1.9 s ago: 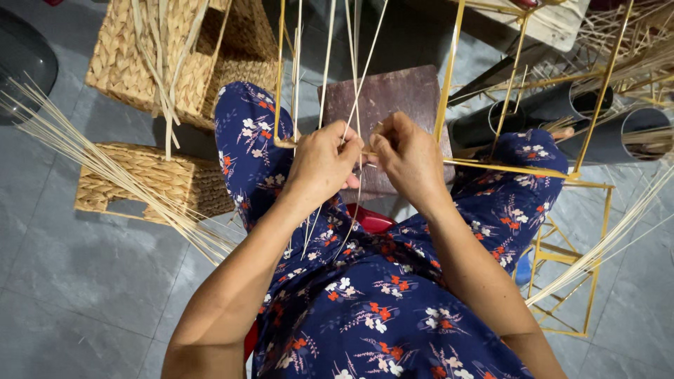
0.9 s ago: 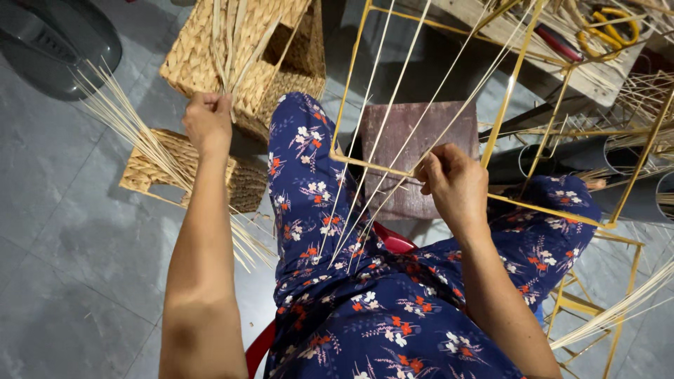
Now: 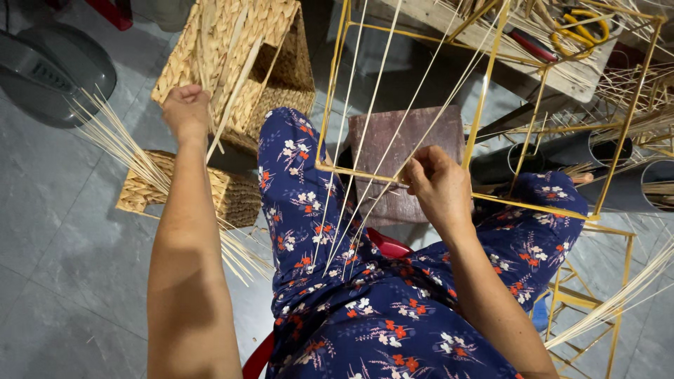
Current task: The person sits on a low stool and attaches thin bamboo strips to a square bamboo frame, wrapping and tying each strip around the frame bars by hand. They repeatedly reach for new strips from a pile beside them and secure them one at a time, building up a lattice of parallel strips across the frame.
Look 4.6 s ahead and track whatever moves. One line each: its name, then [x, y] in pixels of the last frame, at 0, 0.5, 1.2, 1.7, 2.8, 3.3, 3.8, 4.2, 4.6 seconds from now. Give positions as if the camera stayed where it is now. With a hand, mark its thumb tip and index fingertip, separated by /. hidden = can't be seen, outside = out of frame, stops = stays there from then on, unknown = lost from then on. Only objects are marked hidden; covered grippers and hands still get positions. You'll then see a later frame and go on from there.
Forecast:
yellow rectangular basket frame: [481, 103] [482, 105] [480, 124] [480, 126] [481, 131] [475, 137] stops
flat dried fiber strip: [204, 58] [221, 55] [267, 102] [404, 193] [418, 194] [509, 220] [493, 220] [491, 220] [484, 212]
left hand: [207, 78]/[198, 74] [223, 80]/[216, 77] [272, 157]/[273, 162] [392, 228]/[387, 223] [398, 179]/[399, 180] [392, 181]/[392, 181] [390, 189]/[394, 185] [388, 190]/[395, 185] [394, 184]/[396, 183]
right hand: [410, 160]/[412, 163] [409, 160]/[412, 163] [419, 162]/[419, 165] [427, 167]/[422, 169] [434, 182]/[434, 173] [580, 230]/[574, 227] [560, 230]/[554, 223] [551, 228]/[545, 220] [506, 235]/[490, 231]

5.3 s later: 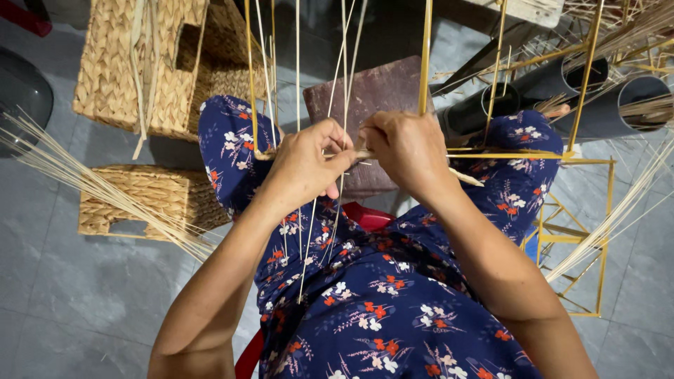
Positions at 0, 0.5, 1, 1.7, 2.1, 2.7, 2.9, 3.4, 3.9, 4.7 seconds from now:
yellow rectangular basket frame: [424, 80] [423, 79] [423, 81] [423, 83] [426, 78] [427, 81] [426, 80] [423, 84] [425, 71] [408, 86]
flat dried fiber strip: [421, 160] [419, 159] [449, 173] [475, 166] [355, 51] [340, 58] [335, 57] [362, 187] [415, 107] [345, 56]
left hand: [350, 154]/[347, 150] [352, 147]/[348, 161] [355, 161]/[355, 156] [356, 147]/[354, 142] [357, 148]/[345, 143] [363, 144]/[348, 140] [361, 145]/[348, 138] [351, 131]/[355, 147] [359, 146]/[354, 141] [346, 155]/[343, 150]
right hand: [367, 131]/[369, 131] [372, 179]/[376, 167] [363, 161]/[362, 169] [389, 160]/[384, 151] [357, 117]/[364, 107] [371, 170]/[374, 133] [353, 155]/[355, 120] [363, 195]/[357, 191] [396, 77]/[377, 88] [587, 276]/[582, 276]

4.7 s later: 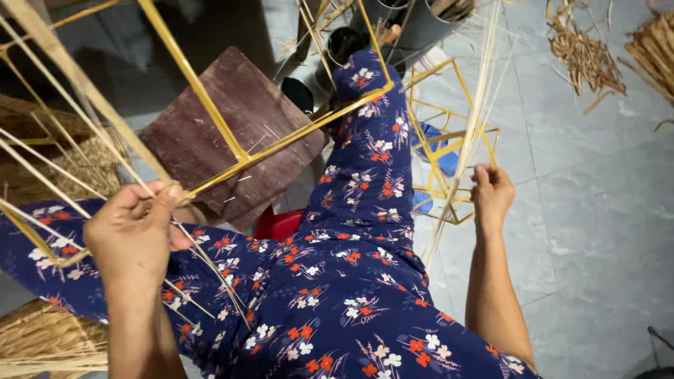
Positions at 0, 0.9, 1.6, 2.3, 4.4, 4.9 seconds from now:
yellow rectangular basket frame: [195, 86] [201, 88] [199, 90] [196, 89] [208, 91] [210, 92]
flat dried fiber strip: [90, 93] [101, 92] [104, 87] [107, 84] [134, 112] [135, 116]
thin bamboo stick: hidden [556, 95] [507, 149] [542, 118] [173, 104] [175, 135]
left hand: [175, 190]/[172, 186] [178, 190]/[174, 185] [177, 191]/[174, 186] [175, 191]/[172, 188] [177, 173]/[178, 174] [175, 173]/[177, 173]
right hand: [477, 162]/[474, 164] [496, 172]/[493, 175] [473, 152]/[465, 161] [510, 136]/[500, 139] [149, 20]/[173, 47] [214, 195]/[210, 198]

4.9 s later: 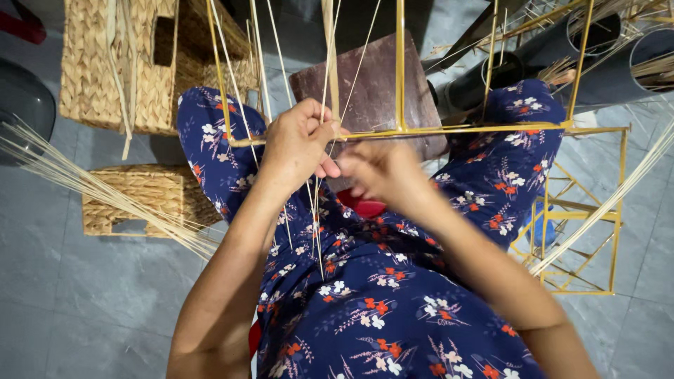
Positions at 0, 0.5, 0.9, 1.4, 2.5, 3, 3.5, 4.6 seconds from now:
flat dried fiber strip: [332, 63] [326, 63] [321, 62] [303, 49] [374, 164] [386, 152] [332, 40] [361, 81]
thin bamboo stick: [351, 93] [341, 117] [337, 132] [338, 130] [343, 142] [340, 140] stops
left hand: [334, 123]/[333, 124] [332, 122]/[330, 124] [330, 124]/[327, 124] [330, 124]/[328, 120] [339, 132]/[340, 129] [347, 134]/[334, 124] [348, 126]/[346, 137] [350, 127]/[345, 134]
right hand: [353, 156]/[344, 157] [341, 183]/[341, 200] [345, 197]/[341, 212] [342, 128]/[333, 99] [391, 174]/[385, 182] [397, 115]/[377, 119] [363, 163]/[360, 142] [361, 150]/[359, 133]

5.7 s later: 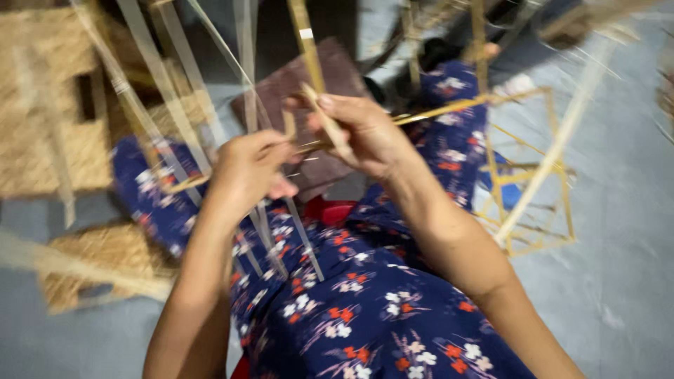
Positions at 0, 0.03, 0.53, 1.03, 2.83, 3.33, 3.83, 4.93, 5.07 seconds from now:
yellow rectangular basket frame: [313, 68] [313, 66] [305, 70] [304, 69] [309, 78] [312, 81] [315, 89] [312, 76] [312, 76]
flat dried fiber strip: [321, 114] [320, 95] [279, 70] [276, 63] [263, 75] [272, 79] [276, 82] [306, 161] [308, 160]
thin bamboo stick: [276, 174] [279, 173] [262, 141] [260, 138] [271, 149] [275, 156] [276, 164] [275, 153] [276, 152]
thin bamboo stick: hidden hidden hidden [560, 153] [313, 91] [293, 133] [298, 160] [297, 156] [298, 154]
left hand: [286, 146]/[289, 143] [287, 147]/[291, 147] [288, 151]/[288, 153] [287, 150]/[288, 153] [285, 141]/[286, 144] [287, 141]/[284, 138] [286, 143]/[276, 136] [290, 137]/[296, 143] [290, 138]/[296, 144]
right hand: [330, 96]/[301, 96] [342, 96]/[313, 94] [550, 198]/[543, 199] [525, 202]/[521, 205] outside/[335, 9] [314, 144]/[313, 151] [308, 188]/[310, 199] [296, 152]/[287, 152] [313, 160]/[306, 165]

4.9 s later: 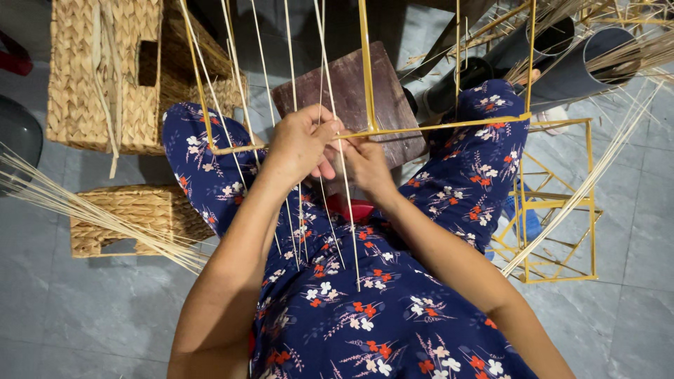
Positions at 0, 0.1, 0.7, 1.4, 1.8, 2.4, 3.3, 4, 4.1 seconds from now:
flat dried fiber strip: [345, 149] [348, 149] [348, 57] [378, 164] [365, 112] [364, 154] [378, 128] [377, 128] [374, 111]
left hand: [336, 123]/[340, 130] [335, 124]/[339, 132] [345, 126]/[335, 128] [347, 135]/[345, 126] [348, 124]/[348, 129] [339, 121]/[347, 131] [339, 117]/[337, 121] [345, 128]/[346, 122] [346, 129]/[348, 128]
right hand: [336, 141]/[326, 140] [352, 150]/[343, 154] [385, 120]/[360, 130] [382, 133]/[364, 138] [363, 163]/[364, 132] [364, 161]/[374, 164] [365, 101]/[355, 117] [366, 98]/[352, 112] [385, 96]/[361, 111]

